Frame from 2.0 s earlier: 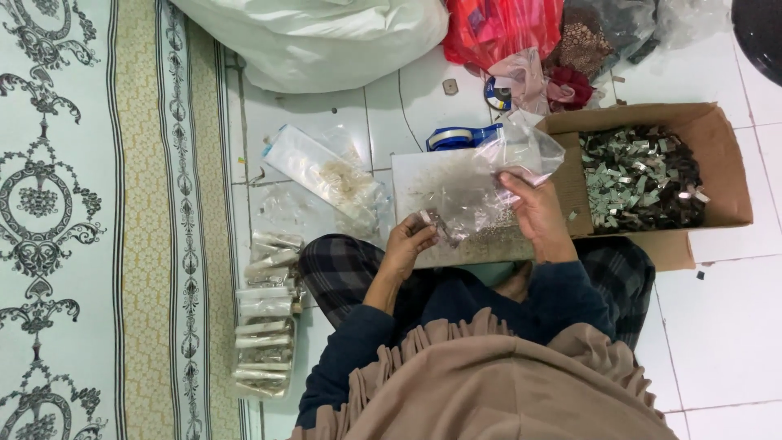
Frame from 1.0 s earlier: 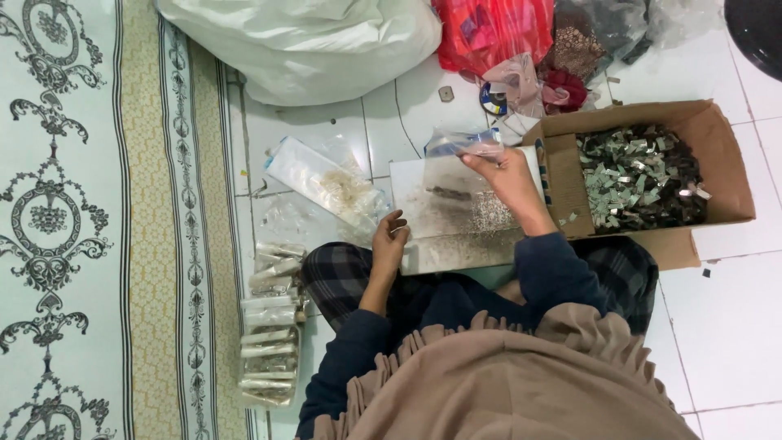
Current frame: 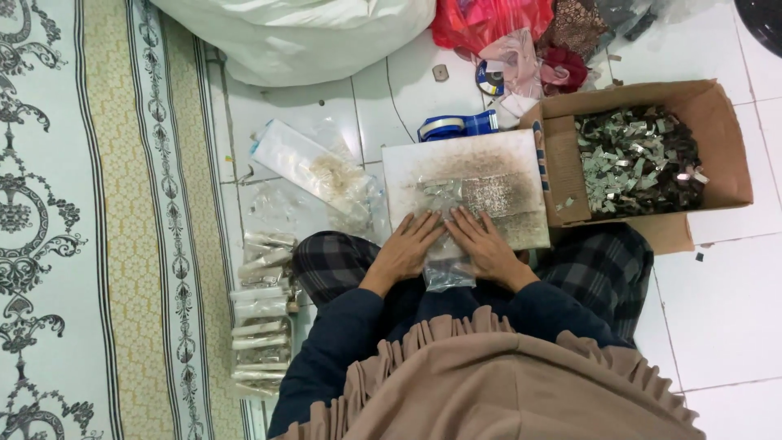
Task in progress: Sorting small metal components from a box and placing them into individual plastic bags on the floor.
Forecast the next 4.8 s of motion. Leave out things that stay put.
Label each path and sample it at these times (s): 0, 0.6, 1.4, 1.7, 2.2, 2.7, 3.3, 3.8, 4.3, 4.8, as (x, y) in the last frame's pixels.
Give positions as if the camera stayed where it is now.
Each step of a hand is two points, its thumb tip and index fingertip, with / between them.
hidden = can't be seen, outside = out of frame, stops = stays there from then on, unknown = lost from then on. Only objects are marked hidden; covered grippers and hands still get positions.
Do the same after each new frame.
clear plastic bag of metal pieces: (446, 232) (445, 217) (444, 215) (442, 215) (442, 215) (440, 208) stops
left hand: (422, 253)/(445, 226) (430, 243)/(426, 237) (451, 259)/(449, 221) (444, 254)/(447, 223) (441, 246)/(443, 229) (428, 215)/(424, 209) (431, 233)/(436, 213) (428, 219)/(426, 218) (427, 219)/(429, 212) (425, 212)/(435, 207)
right hand: (449, 267)/(445, 222) (457, 240)/(463, 237) (456, 229)/(453, 212) (452, 228)/(449, 215) (455, 239)/(449, 226) (454, 215)/(457, 203) (449, 224)/(451, 207) (453, 214)/(455, 211) (455, 220)/(456, 210) (455, 203)/(459, 204)

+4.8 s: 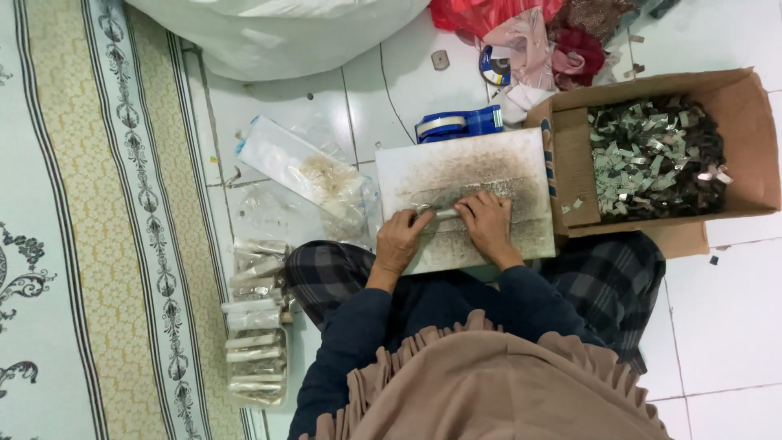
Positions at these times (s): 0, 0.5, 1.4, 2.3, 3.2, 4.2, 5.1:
clear plastic bag of metal pieces: (441, 208) (440, 204) (438, 203) (435, 200) (432, 199) (394, 236) (261, 362)
left hand: (419, 218)/(431, 213) (419, 211)/(426, 212) (417, 212)/(423, 211) (415, 207)/(421, 207) (414, 211)/(420, 211) (380, 235)/(382, 229) (262, 366)/(242, 354)
right hand: (453, 206)/(458, 204) (487, 139)/(490, 131) (484, 113)/(487, 114) (510, 105)/(510, 92) (443, 205)/(452, 175) (410, 233)/(405, 221) (297, 338)/(276, 342)

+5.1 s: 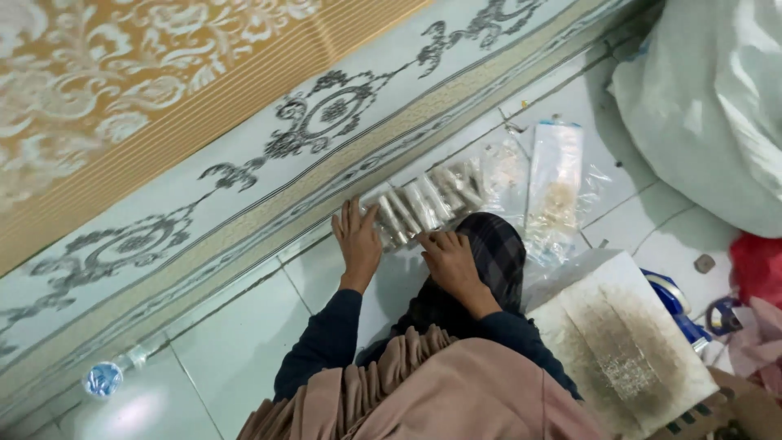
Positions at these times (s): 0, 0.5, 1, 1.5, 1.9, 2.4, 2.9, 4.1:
clear plastic bag of metal pieces: (376, 227) (344, 235) (344, 235) (344, 235) (344, 235) (344, 235) (344, 235) hidden
pale pink cloth rag: (758, 339) (758, 339) (758, 339) (753, 319) outside (615, 377) outside outside
left hand: (371, 229)/(377, 207) (575, 321)/(591, 314) (588, 336)/(604, 330) (589, 335)/(612, 326) (594, 337)/(612, 327) (603, 355)/(617, 365) outside outside
right hand: (423, 252)/(417, 237) (614, 277)/(613, 266) (717, 343)/(723, 333) (728, 323)/(739, 327) outside (619, 410)/(638, 385) outside outside

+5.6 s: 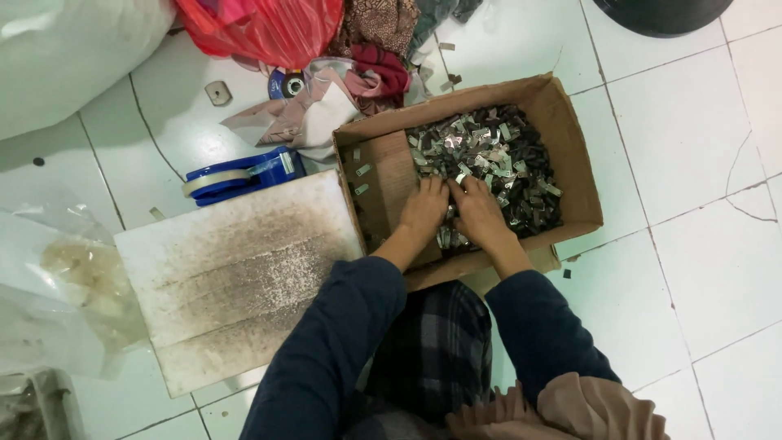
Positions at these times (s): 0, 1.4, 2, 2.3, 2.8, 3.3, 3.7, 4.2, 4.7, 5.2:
handful of small metal pieces: (447, 187) (280, 267) (260, 306) stops
handful of small metal pieces: hidden hidden hidden hidden hidden hidden hidden (460, 224) (477, 238) (436, 277)
left hand: (438, 199)/(441, 185) (268, 287)/(274, 267) (434, 212)/(433, 215) (433, 209)/(437, 201) (438, 206)/(440, 201) (478, 210)/(472, 204) (484, 206)/(476, 201) (443, 216)/(443, 204) (460, 234)/(461, 216) (424, 258)/(424, 231)
right hand: (459, 221)/(452, 181) (299, 272)/(291, 261) (459, 209)/(453, 194) (460, 221)/(452, 194) (454, 227)/(454, 209) (445, 218)/(443, 196) (453, 206)/(449, 207) (478, 221)/(472, 201) (496, 229)/(502, 195) (458, 254)/(457, 224)

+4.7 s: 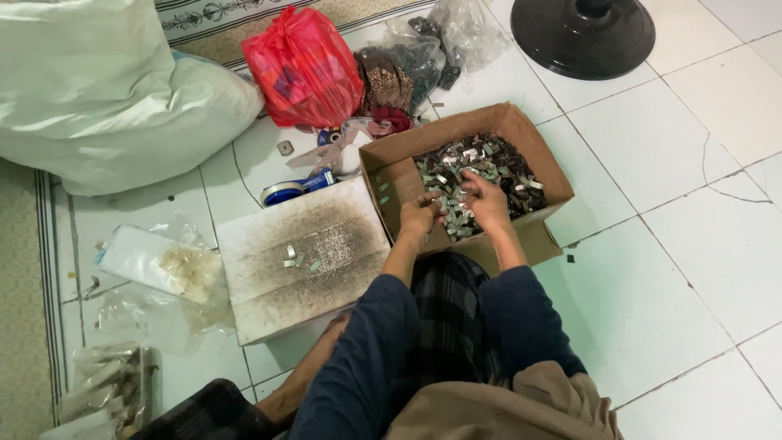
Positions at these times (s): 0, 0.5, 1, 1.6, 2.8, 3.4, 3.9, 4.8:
handful of small metal pieces: (447, 199) (414, 216) (310, 245) (327, 270) stops
handful of small metal pieces: hidden hidden hidden hidden (447, 212) (452, 210) (441, 217) (431, 205)
left hand: (440, 206)/(440, 196) (411, 218)/(409, 202) (291, 249)/(290, 230) (418, 230)/(422, 219) (444, 212)/(442, 211) (447, 210)/(446, 198) (428, 217)/(432, 213) (413, 191)/(423, 194)
right hand: (465, 198)/(464, 172) (431, 206)/(425, 183) (338, 238)/(323, 227) (485, 218)/(480, 209) (451, 213)/(453, 204) (456, 206)/(456, 197) (457, 209)/(447, 207) (440, 207)/(445, 205)

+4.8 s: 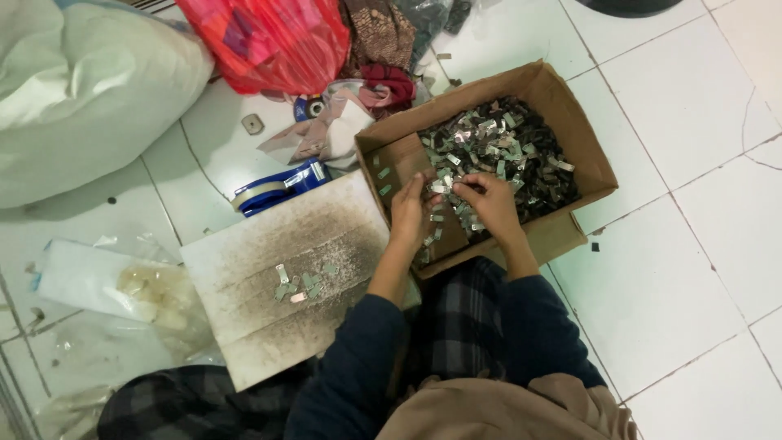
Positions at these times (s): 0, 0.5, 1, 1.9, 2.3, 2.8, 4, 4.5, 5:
handful of small metal pieces: (441, 185) (322, 262) (313, 286) (313, 286) (313, 286) (313, 286) (313, 286) hidden hidden
handful of small metal pieces: hidden hidden hidden hidden (461, 199) (467, 194) (456, 187) (353, 264) (331, 288)
left hand: (421, 173)/(433, 172) (291, 265)/(308, 255) (418, 214)/(420, 195) (445, 219)/(453, 195) (455, 210)/(457, 195) (459, 197)/(461, 184) (449, 193)/(448, 182) (336, 278)/(346, 258) (310, 293)/(308, 265)
right hand: (454, 190)/(460, 186) (336, 262)/(324, 259) (456, 194)/(449, 187) (474, 214)/(463, 197) (472, 203)/(472, 200) (474, 194)/(471, 188) (464, 194)/(460, 183) (369, 259)/(354, 252) (344, 297)/(343, 283)

